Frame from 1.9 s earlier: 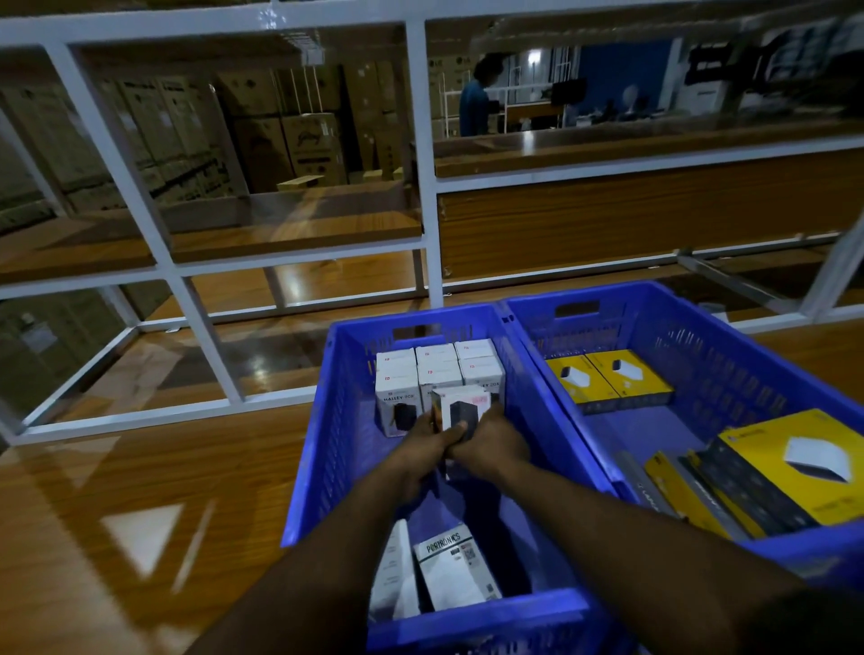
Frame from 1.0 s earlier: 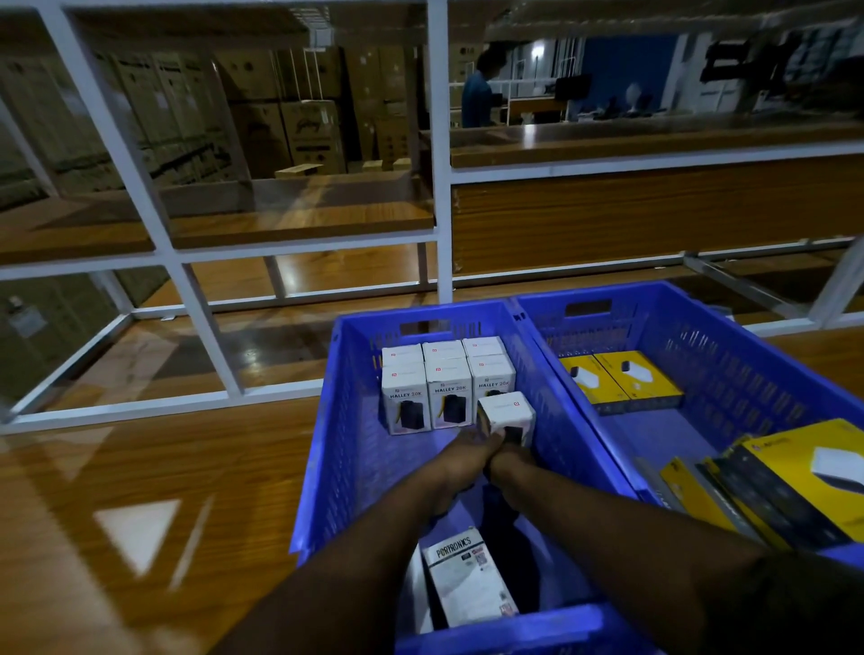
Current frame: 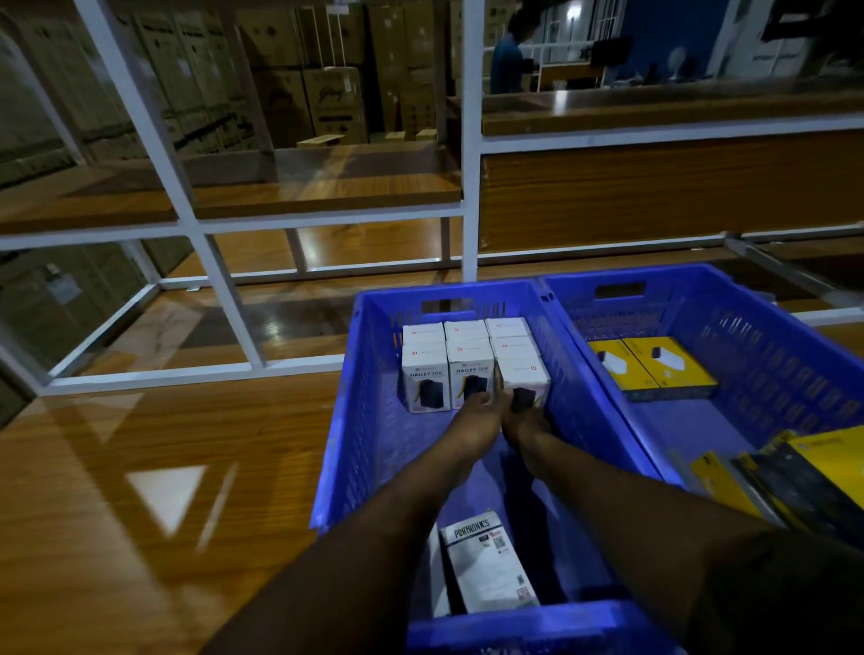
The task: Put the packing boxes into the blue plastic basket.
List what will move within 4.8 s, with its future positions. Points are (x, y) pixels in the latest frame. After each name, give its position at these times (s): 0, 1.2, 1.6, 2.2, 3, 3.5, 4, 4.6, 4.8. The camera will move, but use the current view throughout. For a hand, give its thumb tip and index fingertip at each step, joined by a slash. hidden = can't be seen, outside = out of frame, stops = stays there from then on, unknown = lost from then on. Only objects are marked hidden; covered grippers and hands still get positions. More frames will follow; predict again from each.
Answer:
small white charger box: (487, 563) (496, 427) (505, 401) (478, 398) (474, 411) (471, 410) (478, 395) (478, 397) (485, 403)
left hand: (506, 389)/(512, 411) (485, 378)/(487, 392) (487, 366)/(491, 382) (468, 383)/(477, 388) (479, 384)/(473, 393) (459, 391)/(446, 403) (480, 391)/(465, 408) (473, 401)/(465, 406) (443, 385)/(443, 383)
right hand: (503, 404)/(515, 413) (497, 372)/(499, 390) (505, 344)/(494, 361) (481, 364)/(494, 340) (473, 441)/(495, 432) (486, 433)/(496, 434) (511, 415)/(518, 420) (478, 442)/(490, 440) (420, 463)/(426, 469)

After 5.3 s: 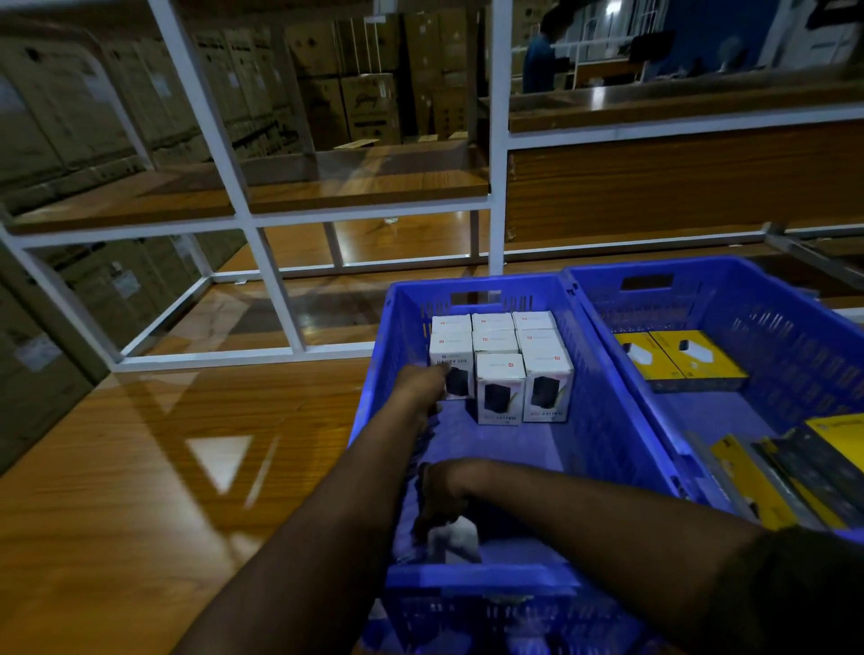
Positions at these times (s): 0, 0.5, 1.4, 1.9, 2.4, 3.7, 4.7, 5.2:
small white charger box: (452, 539) (485, 385) (452, 344) (448, 370) (436, 383) (455, 378) stops
left hand: (448, 365)/(444, 373) (463, 337)/(463, 354) (444, 320)/(434, 327) (481, 371)/(443, 376) (461, 405)/(391, 385) (466, 399)/(409, 379) (476, 393)/(463, 393) (460, 369)/(423, 398)
right hand: (410, 514)/(418, 503) (493, 353)/(481, 358) (454, 387)/(460, 377) (457, 466)/(473, 439) (467, 473)/(497, 461) (488, 432)/(497, 418) (492, 403)/(491, 404) (492, 393)/(494, 400)

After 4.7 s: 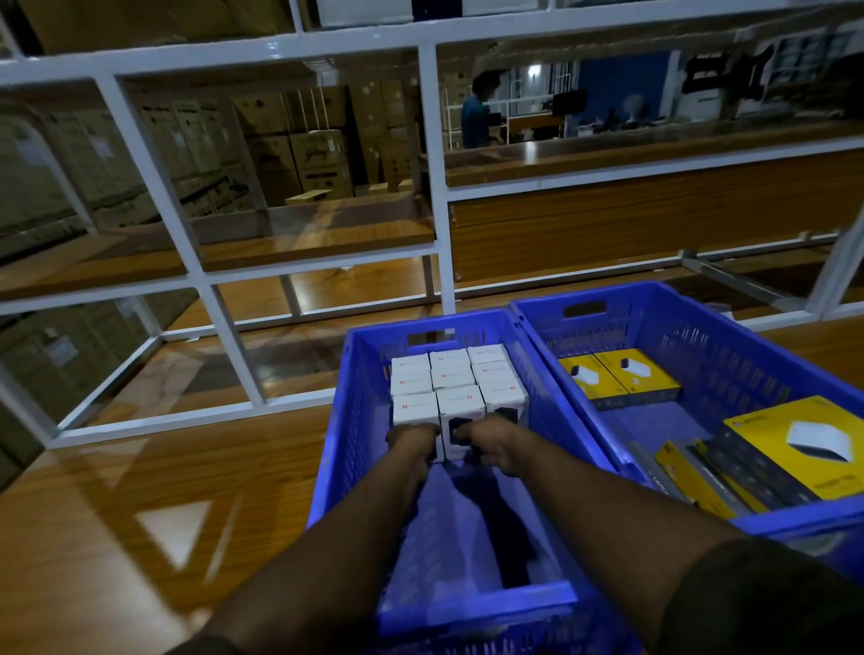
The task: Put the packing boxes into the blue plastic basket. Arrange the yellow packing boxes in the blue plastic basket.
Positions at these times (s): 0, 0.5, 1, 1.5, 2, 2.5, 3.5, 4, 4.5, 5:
yellow charger box: (807, 444) (807, 444) (807, 444) (807, 444) (807, 444) (807, 444) (807, 444) (776, 449) (771, 452) (699, 359)
left hand: (440, 428)/(428, 429) (423, 406)/(390, 439) (430, 407)/(413, 370) (444, 387)/(428, 363) (443, 386)/(432, 362) (444, 380)/(433, 354) (651, 374)/(634, 346) (853, 462)/(739, 419) (810, 452)/(719, 401) (698, 310)/(669, 319)
right hand: (456, 436)/(455, 437) (455, 426)/(457, 433) (462, 393)/(460, 374) (454, 385)/(468, 358) (454, 382)/(469, 358) (463, 384)/(476, 357) (662, 366)/(677, 336) (781, 404)/(786, 413) (761, 394)/(774, 402) (735, 313)/(747, 344)

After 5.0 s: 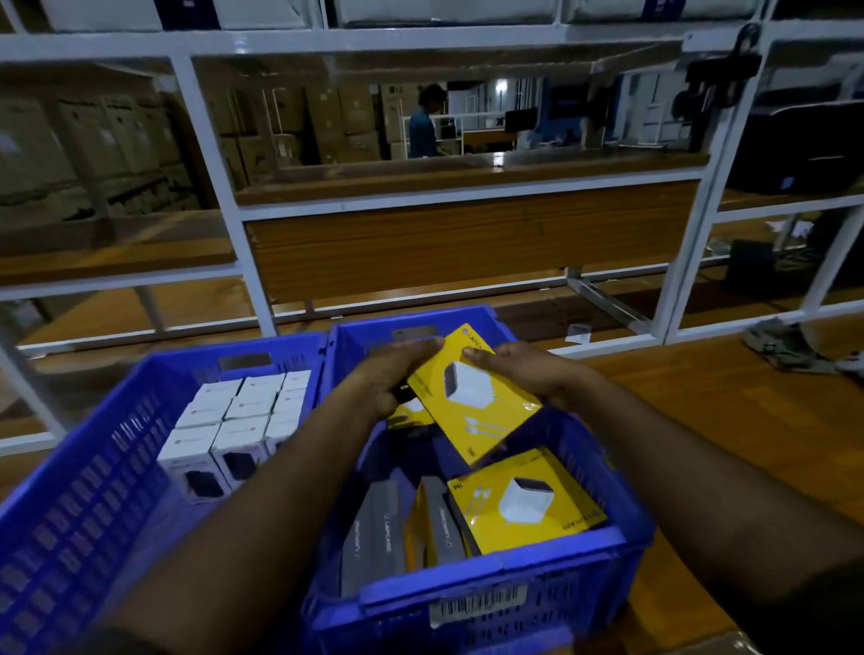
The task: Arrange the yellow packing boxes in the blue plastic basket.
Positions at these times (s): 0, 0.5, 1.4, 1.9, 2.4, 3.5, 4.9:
yellow charger box: (471, 392) (452, 347) (408, 339) (418, 354) (417, 364) (420, 325) (407, 376)
left hand: (445, 345)/(438, 351) (430, 339)/(446, 347) (389, 335)/(396, 347) (398, 341)/(410, 353) (391, 357)/(401, 364) (411, 348)/(380, 304) (400, 386)/(381, 384)
right hand: (463, 350)/(484, 380) (489, 314)/(467, 332) (441, 317)/(418, 334) (432, 347)/(422, 357) (430, 353)/(420, 364) (441, 325)/(434, 319) (421, 408)/(424, 408)

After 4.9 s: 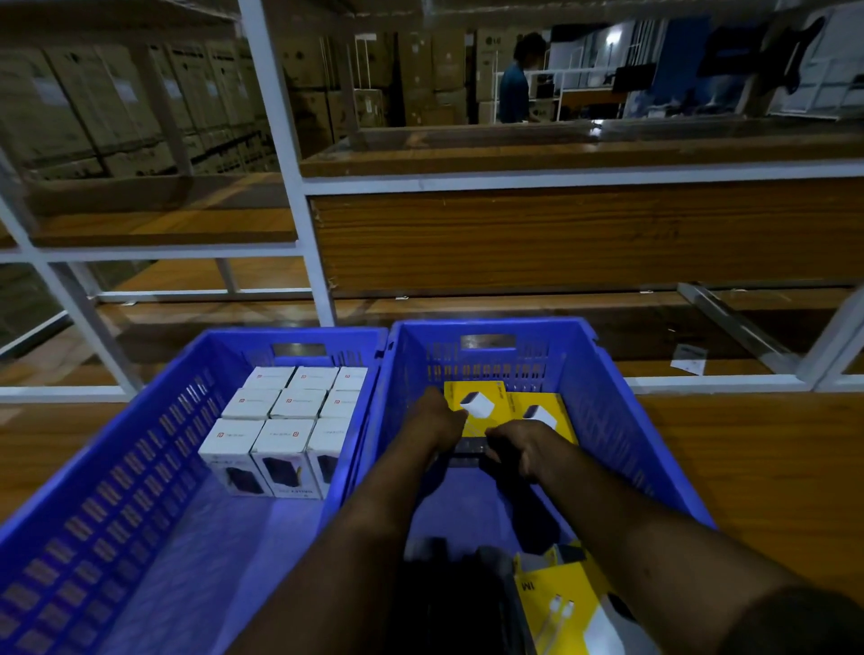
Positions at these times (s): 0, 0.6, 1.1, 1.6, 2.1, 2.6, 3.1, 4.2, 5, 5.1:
yellow charger box: (477, 412) (479, 404) (487, 411) (511, 444) stops
yellow charger box: (574, 614) (574, 614) (574, 614) (574, 614) (626, 642) (598, 590) (519, 426) (513, 393) (509, 397) (505, 397)
left hand: (464, 410)/(442, 400) (465, 409)/(444, 404) (469, 413)/(449, 397) (515, 478)/(506, 479) (522, 494)/(519, 487) (520, 472)/(515, 493) (509, 401)/(516, 416) (455, 362)/(492, 389) (492, 391)/(498, 398) (490, 394)/(491, 402)
right hand: (486, 435)/(489, 437) (488, 442)/(482, 438) (492, 442)/(495, 460) (511, 550)/(554, 554) (535, 610)/(525, 575) (543, 500)/(526, 488) (555, 379)/(535, 394) (545, 379)/(540, 367) (545, 387)/(542, 355) (543, 379)/(538, 358)

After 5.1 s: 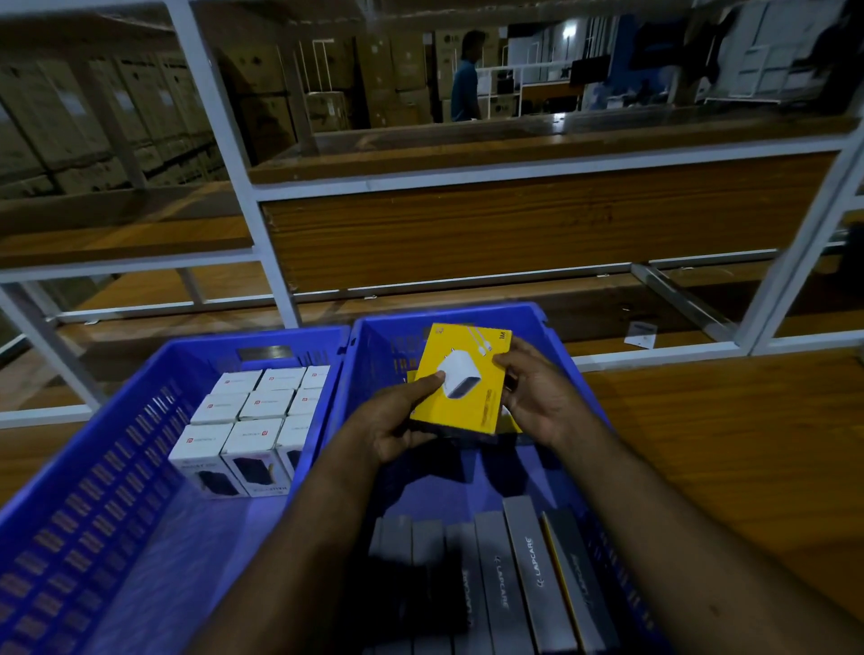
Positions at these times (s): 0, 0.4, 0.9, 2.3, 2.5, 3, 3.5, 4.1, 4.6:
yellow charger box: (460, 380) (417, 381) (449, 383) (477, 399) (492, 403) (505, 393) (502, 393) stops
left hand: (443, 377)/(447, 385) (399, 371)/(404, 381) (420, 360)/(419, 360) (449, 409)/(453, 413) (471, 428)/(471, 432) (493, 448)/(492, 443) (456, 429)/(416, 408) (448, 440)/(423, 431) (461, 422)/(440, 400)
right hand: (491, 359)/(486, 341) (436, 418)/(436, 417) (493, 358)/(486, 364) (490, 414)/(489, 416) (510, 417)/(509, 411) (509, 409)/(508, 410) (510, 410)/(508, 411) (491, 410)/(497, 413) (483, 423)/(489, 425)

